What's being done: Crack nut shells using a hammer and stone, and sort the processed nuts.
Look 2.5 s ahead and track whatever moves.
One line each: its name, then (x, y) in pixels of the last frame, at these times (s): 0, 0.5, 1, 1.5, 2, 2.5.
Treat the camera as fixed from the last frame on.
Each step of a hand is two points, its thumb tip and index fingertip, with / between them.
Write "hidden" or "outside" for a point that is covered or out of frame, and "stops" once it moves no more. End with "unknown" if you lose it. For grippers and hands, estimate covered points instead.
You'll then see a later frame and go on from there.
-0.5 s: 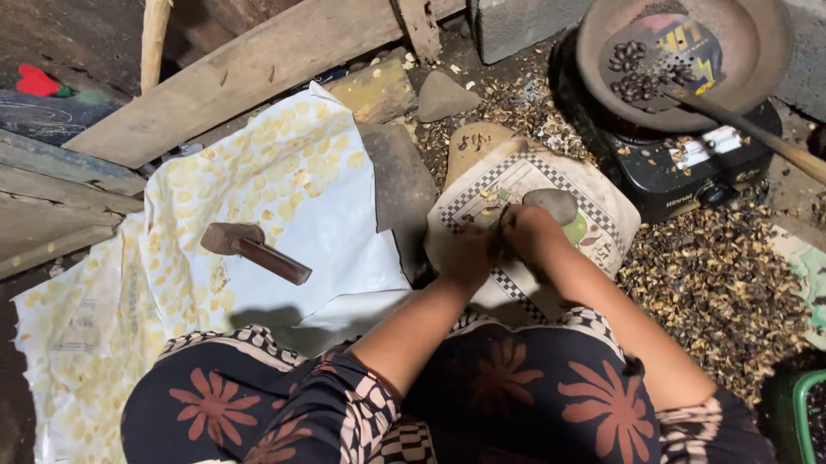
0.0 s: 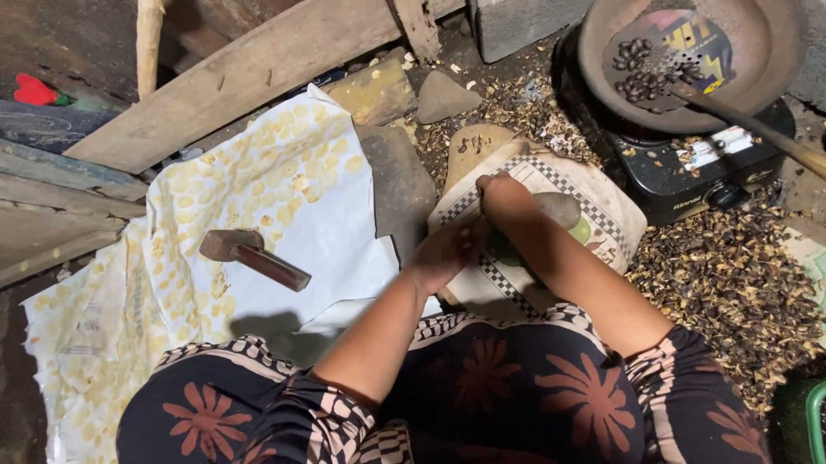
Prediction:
hammer with metal head: (250, 255) (250, 255) (250, 255) (250, 255) (247, 236) (375, 212)
handful of pale shelled nuts: hidden hidden (467, 229) (142, 151) (234, 263) hidden
left hand: (471, 230)/(481, 225) (441, 216)/(447, 223) (466, 202)/(473, 206) (114, 117)/(147, 114) (230, 263)/(235, 255) (289, 220)/(290, 213)
right hand: (490, 197)/(485, 192) (485, 211)/(485, 211) (517, 192)/(515, 179) (388, 205)/(387, 184) (257, 243)/(272, 233) (381, 235)/(397, 204)

